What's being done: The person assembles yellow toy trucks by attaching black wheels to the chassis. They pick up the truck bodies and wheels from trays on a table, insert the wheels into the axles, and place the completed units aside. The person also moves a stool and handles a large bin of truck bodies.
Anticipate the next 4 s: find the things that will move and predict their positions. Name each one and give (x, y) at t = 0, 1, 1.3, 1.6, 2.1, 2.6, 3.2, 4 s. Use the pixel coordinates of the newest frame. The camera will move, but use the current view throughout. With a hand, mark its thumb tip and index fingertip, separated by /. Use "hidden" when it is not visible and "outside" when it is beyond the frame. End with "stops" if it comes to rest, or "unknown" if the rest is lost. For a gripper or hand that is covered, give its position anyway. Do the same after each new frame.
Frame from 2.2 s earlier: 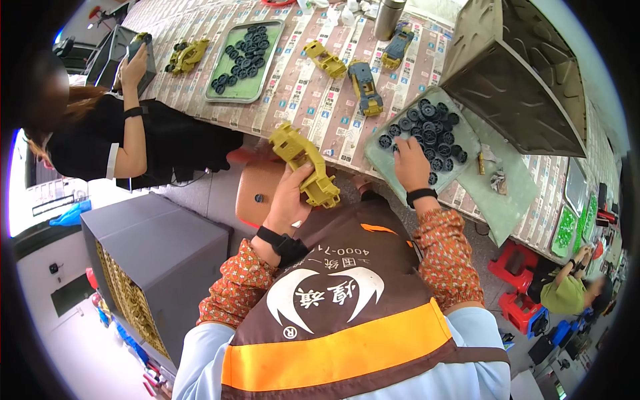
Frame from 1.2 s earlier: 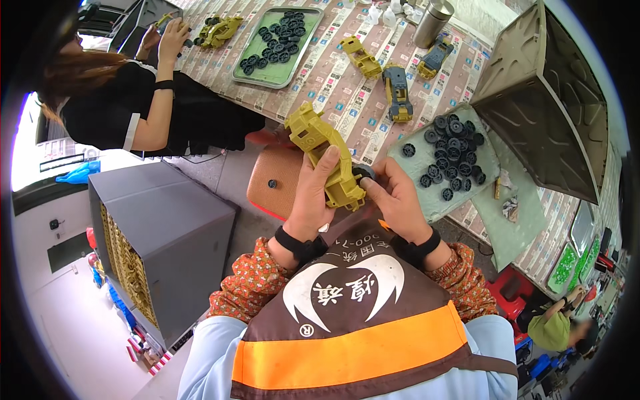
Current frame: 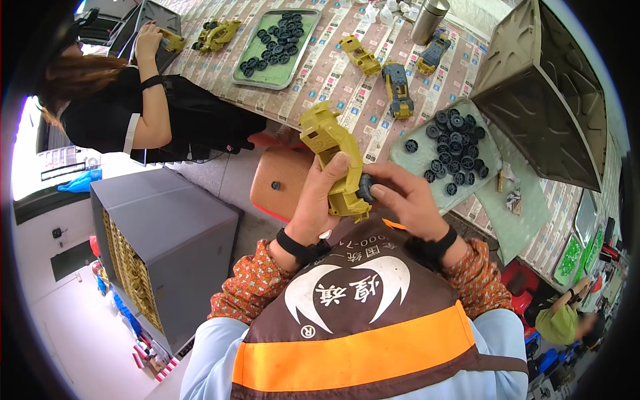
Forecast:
yellow toy truck chassis: (335, 160) (327, 179) (321, 168) (317, 170) (325, 175) (334, 180) (339, 182) (337, 186)
black toy wheel: (366, 188) (349, 219) (348, 207) (344, 200) (349, 208) hidden hidden hidden
black toy wheel: (411, 146) (411, 146) (411, 146) (411, 146) (383, 147) (359, 145) (365, 142) hidden
left hand: (341, 156)/(346, 144) (317, 184)/(345, 170) (315, 172)/(337, 160) (303, 162)/(327, 154) (319, 162)/(333, 147) (345, 172)/(331, 143) (350, 171)/(336, 145) (350, 177)/(333, 145)
right hand: (372, 192)/(365, 167) (345, 242)/(350, 192) (356, 222)/(352, 183) (412, 151)/(422, 140) (373, 152)/(373, 133) (360, 167)/(342, 123) (365, 158)/(351, 123) (356, 206)/(355, 129)

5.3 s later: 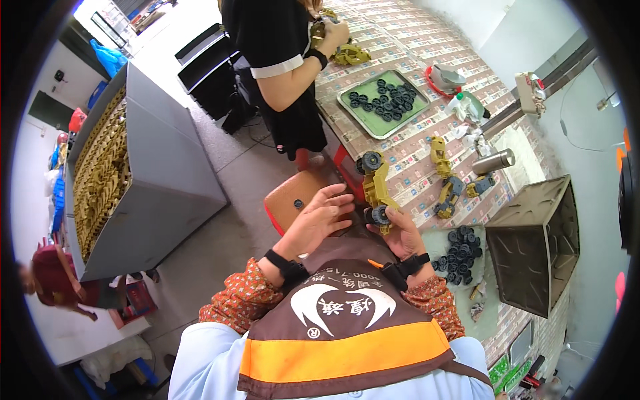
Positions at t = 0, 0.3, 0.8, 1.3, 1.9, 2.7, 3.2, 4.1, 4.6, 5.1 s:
yellow toy truck chassis: (378, 191) (399, 167) (433, 122) (424, 118) (421, 133) (416, 152) stops
yellow toy truck chassis: (440, 157) (440, 157) (440, 157) (440, 157) (440, 157) (440, 157) (441, 149) (406, 202) (398, 237) (448, 240)
black toy wheel: (380, 214) (396, 190) (428, 139) (420, 135) hidden hidden hidden hidden hidden hidden
black toy wheel: (371, 161) (388, 143) (427, 105) hidden hidden hidden hidden hidden hidden hidden
left hand: (336, 208)/(342, 188) (287, 223)/(291, 211) (274, 251)/(273, 243) (282, 256)/(282, 251) (294, 263)/(293, 257) (294, 242)/(295, 235) (304, 225)/(305, 215) (379, 215)/(394, 182) (382, 254)/(385, 222) (406, 241)/(400, 211)
right hand: (389, 209)/(379, 199) (406, 184)/(398, 176) (433, 131)/(433, 134) (425, 127)/(423, 130) (408, 151)/(418, 151) (412, 189)/(426, 180) (431, 171)/(447, 157) (412, 197)/(397, 198) (412, 233)/(393, 235) (412, 271)/(436, 258)

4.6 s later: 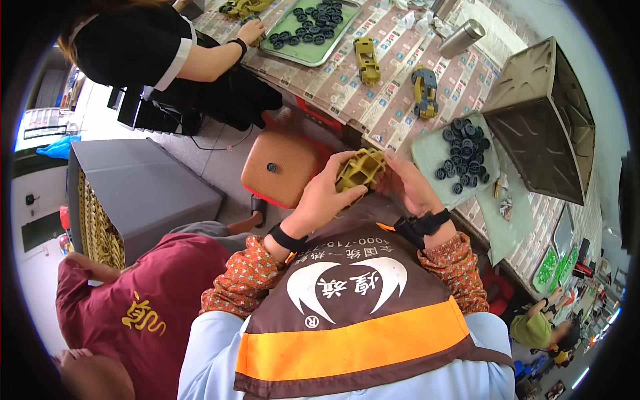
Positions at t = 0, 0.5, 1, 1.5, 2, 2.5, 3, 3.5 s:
yellow toy truck chassis: (361, 171) (499, 155) (504, 160) (473, 159) (473, 160) (489, 157) (490, 159) (496, 159)
black toy wheel: hidden hidden hidden hidden (448, 167) (447, 137) (434, 142) (431, 141)
left hand: (364, 191)/(354, 152) (382, 166)/(366, 133) (427, 157)/(419, 139) (410, 145)/(408, 143) (413, 147)/(410, 146) (432, 162)/(411, 135) stops
right hand: (390, 152)/(370, 162) (408, 197)/(428, 175) (426, 214)/(423, 203) (459, 174)/(460, 169) (445, 168)/(450, 162) (447, 146)/(451, 129) (436, 153)/(431, 129) (434, 151)/(428, 130)

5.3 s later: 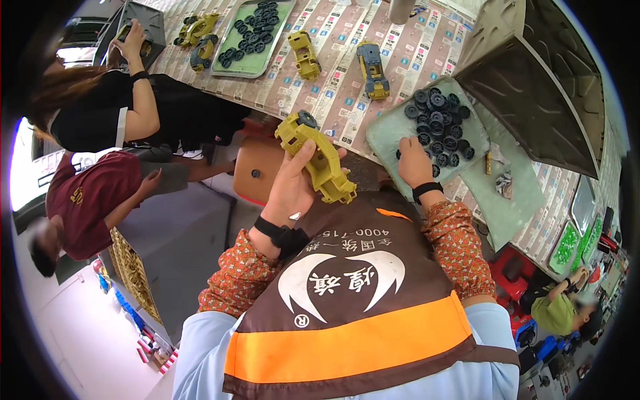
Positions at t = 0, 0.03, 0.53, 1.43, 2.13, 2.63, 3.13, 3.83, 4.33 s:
yellow toy truck chassis: (316, 158) (316, 158) (305, 156) (314, 152) (310, 150) (322, 150) (335, 164) (347, 171) (336, 206)
black toy wheel: (400, 154) (400, 154) (404, 158) (357, 162) (345, 164) hidden hidden hidden hidden
black toy wheel: hidden hidden hidden hidden hidden (426, 152) (426, 153) (430, 149) (363, 194)
left hand: (309, 143)/(318, 134) (308, 142)/(319, 134) (297, 138)/(310, 132) (317, 138)/(314, 127) (314, 138)/(303, 128) (326, 138)/(317, 126) (340, 157)/(334, 136) (347, 175)/(349, 154) (341, 204)/(347, 181)
right hand: (405, 157)/(404, 146) (405, 156)/(405, 146) (408, 160)/(409, 147) (362, 172)/(352, 153) (362, 201)/(350, 153) (358, 202)/(350, 163) (425, 160)/(429, 144) (423, 155)/(429, 138) (361, 212)/(351, 190)

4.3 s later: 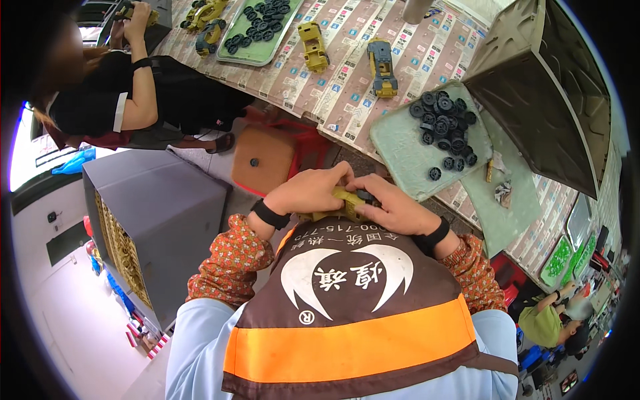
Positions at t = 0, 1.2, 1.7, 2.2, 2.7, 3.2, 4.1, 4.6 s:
yellow toy truck chassis: (335, 203) (313, 132) (317, 132) (314, 129) (308, 127) (292, 118) (313, 147) (309, 147)
black toy wheel: (364, 195) (357, 159) (356, 156) (354, 156) (348, 155) hidden hidden (332, 186)
left hand: (340, 202)/(348, 179) (325, 133)/(321, 119) (332, 134)/(319, 115) (328, 132)/(316, 114) (324, 130)/(307, 112) (313, 125)/(296, 108) (311, 140)/(320, 127) (310, 137)/(316, 122)
right hand: (360, 211)/(351, 189) (374, 154)/(354, 140) (369, 157)/(352, 140) (367, 156)/(352, 138) (362, 195)/(348, 136) (346, 203)/(339, 126) (426, 141)/(439, 132) (400, 135)/(401, 117)

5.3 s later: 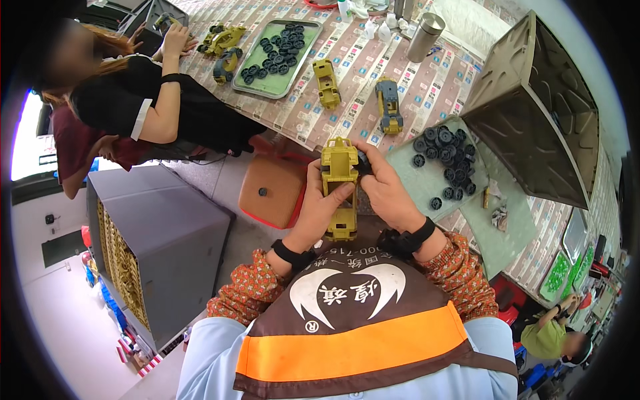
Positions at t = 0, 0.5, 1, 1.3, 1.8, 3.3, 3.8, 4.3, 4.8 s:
yellow toy truck chassis: (340, 188) (344, 191) (343, 193) (325, 179) (326, 161) (343, 70) stops
gray and yellow toy truck: (389, 106) (389, 106) (389, 106) (389, 106) (389, 106) (391, 96) (370, 73) (355, 64) (355, 64)
black toy wheel: (362, 163) (361, 173) (334, 157) (319, 148) (294, 153) hidden hidden hidden hidden
left hand: (351, 184)/(336, 162) (357, 189)/(338, 162) (353, 191)/(337, 167) (325, 173)/(320, 160) (295, 188)/(300, 165) (257, 226)/(260, 223) (250, 220)/(249, 217) (264, 242)/(262, 240) (252, 214)/(253, 211)
right hand: (366, 178)/(351, 143) (361, 196)/(364, 147) (350, 202)/(357, 153) (350, 191)/(352, 150) (324, 190)/(328, 164) (390, 107)/(405, 82) (376, 81)/(383, 57) (358, 102)/(351, 87) (317, 152)/(308, 146)

